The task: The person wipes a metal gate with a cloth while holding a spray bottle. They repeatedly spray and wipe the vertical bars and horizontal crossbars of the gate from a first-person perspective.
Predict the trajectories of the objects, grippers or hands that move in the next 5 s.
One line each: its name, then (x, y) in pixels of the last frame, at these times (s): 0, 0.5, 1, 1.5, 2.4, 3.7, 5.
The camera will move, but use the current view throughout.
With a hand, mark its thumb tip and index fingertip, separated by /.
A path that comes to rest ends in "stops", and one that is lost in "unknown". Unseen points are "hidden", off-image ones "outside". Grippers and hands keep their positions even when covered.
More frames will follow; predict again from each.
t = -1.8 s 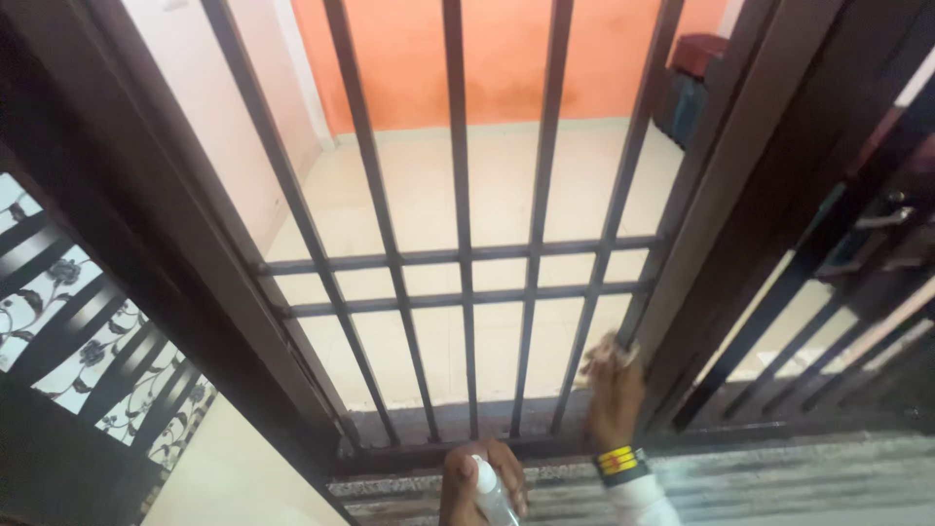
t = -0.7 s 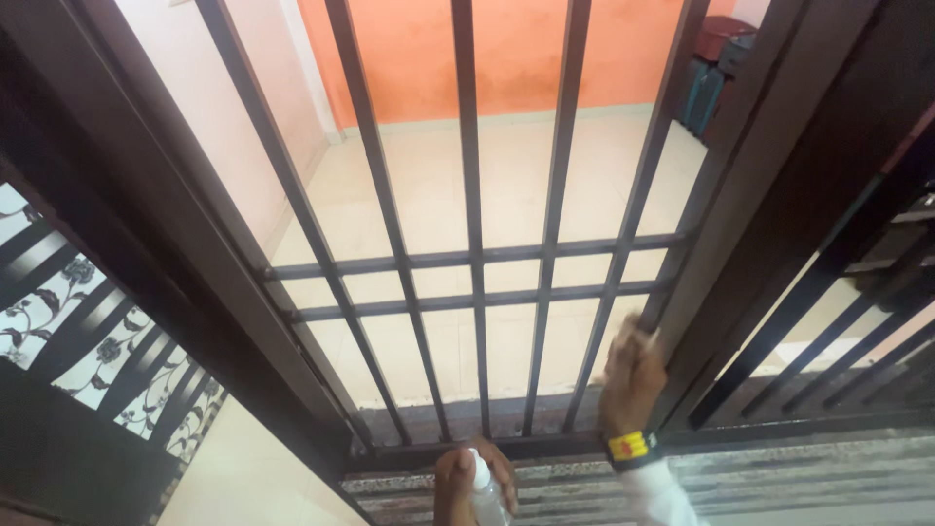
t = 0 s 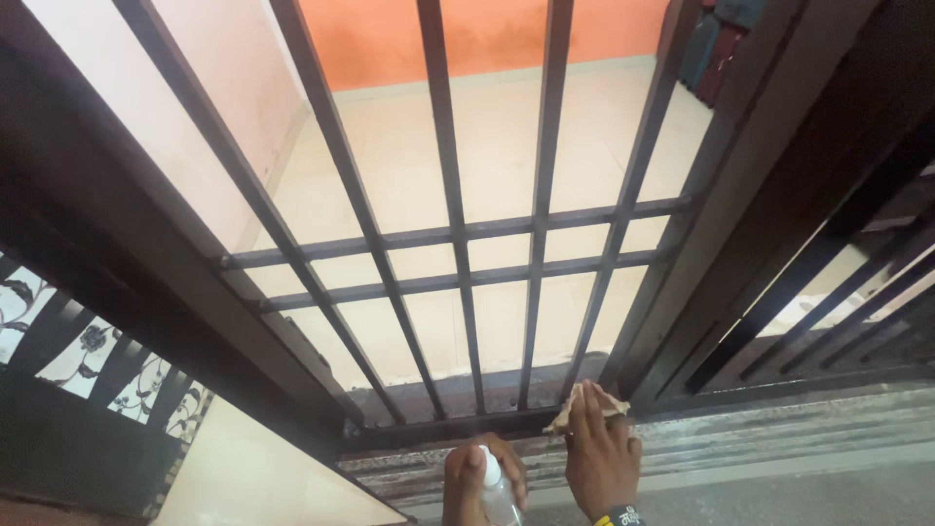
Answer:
clear spray bottle with white nozzle: (500, 500) (501, 498) (509, 501) (509, 490) (509, 466) (469, 475) (450, 500)
small beige cloth: (584, 408) (584, 388) (570, 378) (568, 374) (590, 388) (539, 389) (492, 393)
left hand: (471, 456)/(509, 477) (473, 457)/(512, 482) (483, 458)/(521, 486) (485, 435)/(514, 463) (532, 454)/(497, 401) (485, 468)/(464, 419) (467, 500)/(439, 444)
right hand: (577, 442)/(579, 385) (574, 421)/(571, 362) (574, 418)/(554, 363) (560, 413)/(546, 359) (590, 425)/(579, 374) (529, 420)/(527, 407) (490, 427)/(477, 386)

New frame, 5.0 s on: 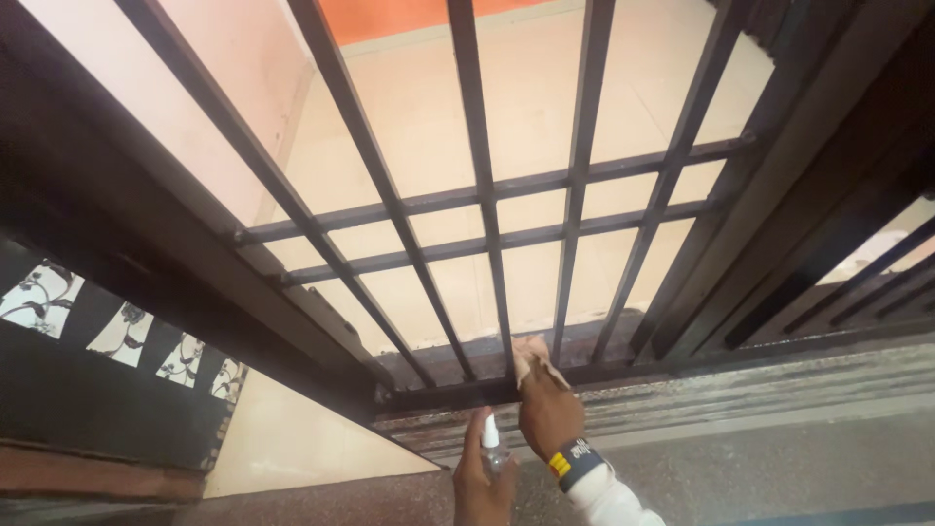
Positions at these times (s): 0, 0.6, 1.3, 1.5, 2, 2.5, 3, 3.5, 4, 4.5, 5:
clear spray bottle with white nozzle: (495, 460) (478, 444) (435, 440) (430, 438) (431, 447) (428, 451) (424, 455) (406, 461) (392, 462) stops
small beige cloth: (532, 357) (524, 356) (514, 355) (523, 363) (522, 389) (475, 359) (475, 356) (452, 387) (441, 375) (438, 376) (448, 376)
left hand: (513, 460)/(482, 407) (492, 447)/(474, 392) (455, 440)/(443, 388) (451, 442)/(433, 385) (447, 450)/(434, 396) (447, 455)/(431, 403) (441, 458)/(424, 406) (426, 458)/(404, 411) (416, 458)/(387, 412) stops
right hand: (532, 390)/(516, 350) (512, 394)/(514, 367) (499, 381)/(497, 350) (505, 400)/(514, 391) (501, 409)/(504, 383) (470, 396)/(463, 355) (474, 394)/(469, 352) (452, 423)/(439, 402) (448, 427)/(439, 383) (451, 431)/(437, 375) (455, 405)/(441, 386)

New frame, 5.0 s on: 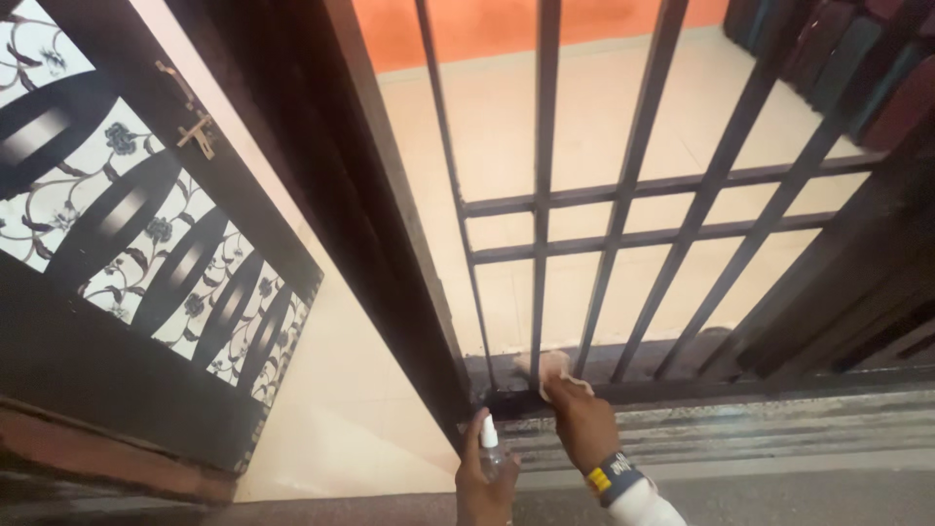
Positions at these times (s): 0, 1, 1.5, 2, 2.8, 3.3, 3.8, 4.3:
clear spray bottle with white nozzle: (494, 462) (522, 449) (533, 457) (530, 462) (487, 487) (497, 474) (492, 472) (499, 462)
small beige cloth: (552, 371) (561, 431) (584, 450) (580, 473) (518, 374) (523, 370) (543, 390) (525, 374)
left hand: (515, 461)/(486, 413) (551, 458)/(524, 391) (557, 463)/(533, 397) (546, 455)/(518, 397) (515, 473)/(469, 423) (524, 470)/(485, 420) (519, 465)/(481, 418) (525, 456)/(490, 412)
right hand: (560, 402)/(546, 381) (585, 459)/(580, 447) (598, 457)/(590, 430) (620, 442)/(614, 464) (530, 418)/(503, 366) (526, 424)/(510, 359) (558, 429)/(526, 388) (515, 426)/(513, 381)

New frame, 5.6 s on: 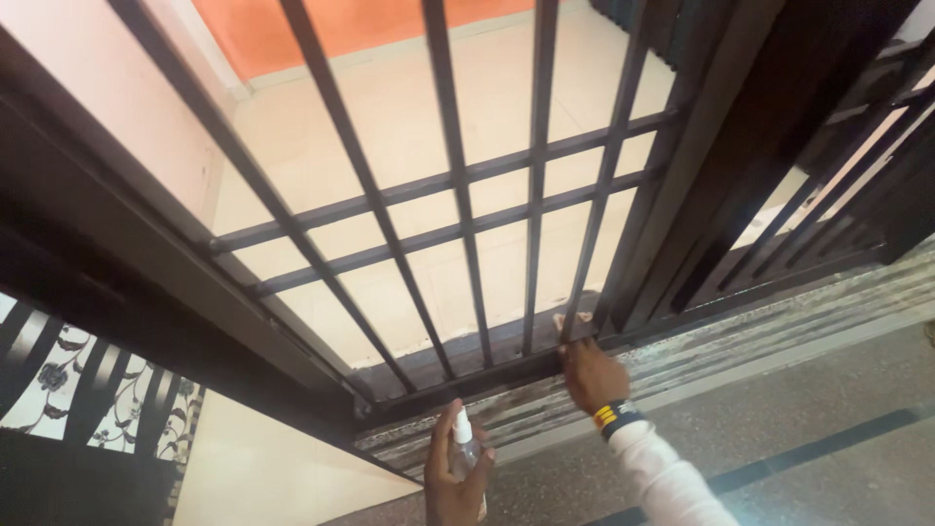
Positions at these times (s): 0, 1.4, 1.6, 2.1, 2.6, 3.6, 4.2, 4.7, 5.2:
clear spray bottle with white nozzle: (467, 459) (559, 435) (567, 436) (581, 437) (577, 439) (565, 447) (547, 432) (526, 422) (511, 417)
small beige cloth: (576, 326) (649, 344) (610, 347) (602, 332) (612, 340) (598, 319) (610, 317) (594, 334) (596, 277)
left hand: (492, 455)/(459, 404) (583, 434)/(552, 383) (592, 435)/(561, 384) (605, 439)/(576, 383) (602, 441)/(572, 388) (589, 450)/(559, 396) (565, 429)/(536, 383) (545, 421)/(520, 373) (529, 417)/(502, 369)
right hand: (565, 353)/(564, 321) (645, 367)/(656, 337) (608, 372)/(603, 336) (605, 337)/(585, 322) (634, 340)/(614, 342) (587, 358)/(606, 307) (620, 316)/(597, 311) (595, 339)/(605, 322) (595, 286)/(598, 269)

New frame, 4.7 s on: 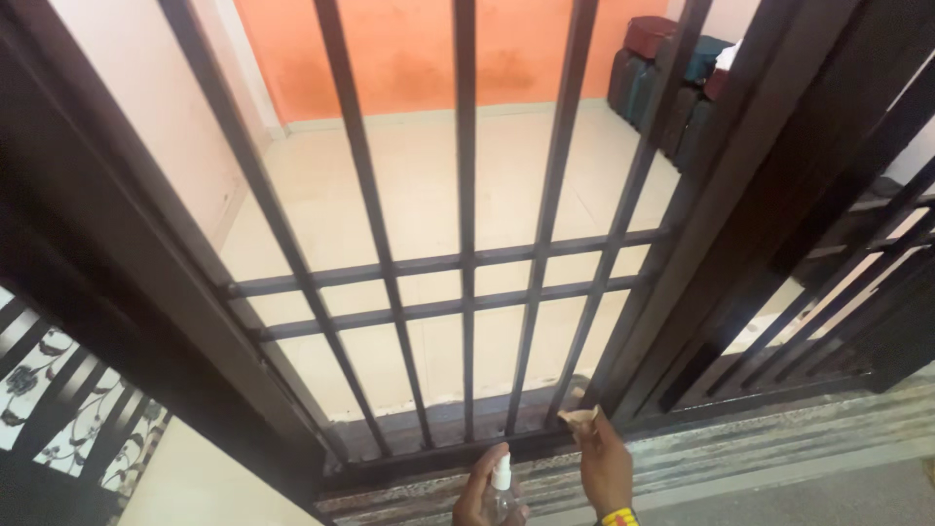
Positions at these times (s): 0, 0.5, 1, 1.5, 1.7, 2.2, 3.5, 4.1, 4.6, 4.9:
clear spray bottle with white nozzle: (503, 501) (487, 493) (514, 469) (515, 457) (528, 456) (561, 444) (572, 430) (635, 378) (599, 391) (580, 406)
small beige cloth: (580, 416) (586, 361) (635, 281) (592, 382) (623, 299) (682, 372) (762, 231) (778, 206) (705, 221) (678, 236)
left hand: (522, 502)/(502, 447) (506, 496)/(485, 440) (528, 476)/(507, 429) (537, 462)/(512, 420) (556, 459)/(532, 415) (660, 418)/(638, 364) (631, 421)/(615, 367) (648, 370)/(633, 315) (631, 390)/(588, 335) (607, 407)/(577, 357)
right hand: (580, 421)/(592, 405) (585, 369)/(589, 353) (624, 300)/(643, 276) (593, 401)/(597, 367) (616, 324)/(636, 287) (708, 372)/(718, 345) (728, 264)/(767, 216) (783, 243)/(796, 183) (639, 297)/(674, 227) (633, 323)/(666, 249)

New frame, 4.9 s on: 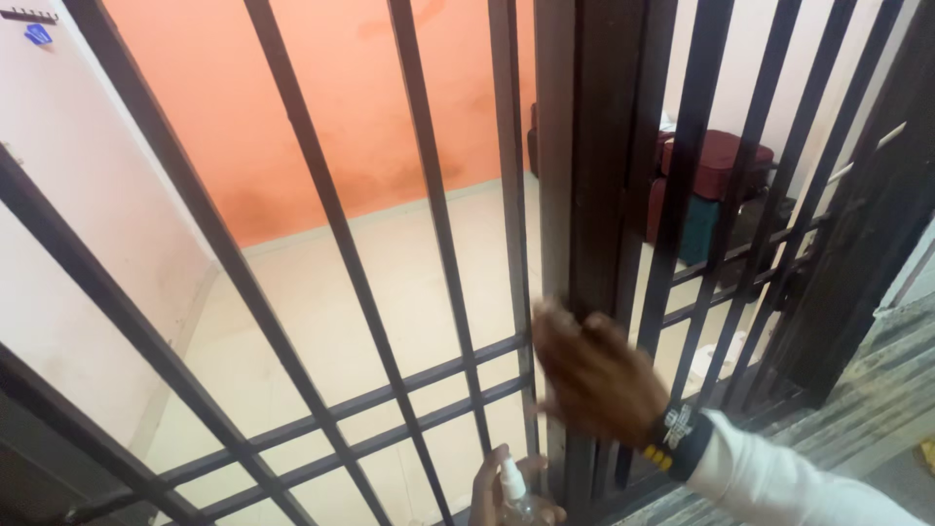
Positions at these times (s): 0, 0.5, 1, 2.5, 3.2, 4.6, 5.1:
clear spray bottle with white nozzle: (517, 503) (494, 522) (531, 500) outside outside outside outside
small beige cloth: (555, 314) (579, 287) (616, 392) (578, 340) (615, 355) (608, 446) (614, 431)
left hand: (542, 498)/(508, 447) (508, 519)/(487, 469) (547, 499)/(513, 454) outside/(504, 518) outside/(519, 518) outside/(527, 509) outside/(524, 521)
right hand: (536, 409)/(548, 329) (557, 346)/(554, 302) (597, 390)/(608, 353) (526, 413)/(574, 346) (604, 378)/(619, 324) (605, 446)/(611, 432) (611, 438)/(608, 422)

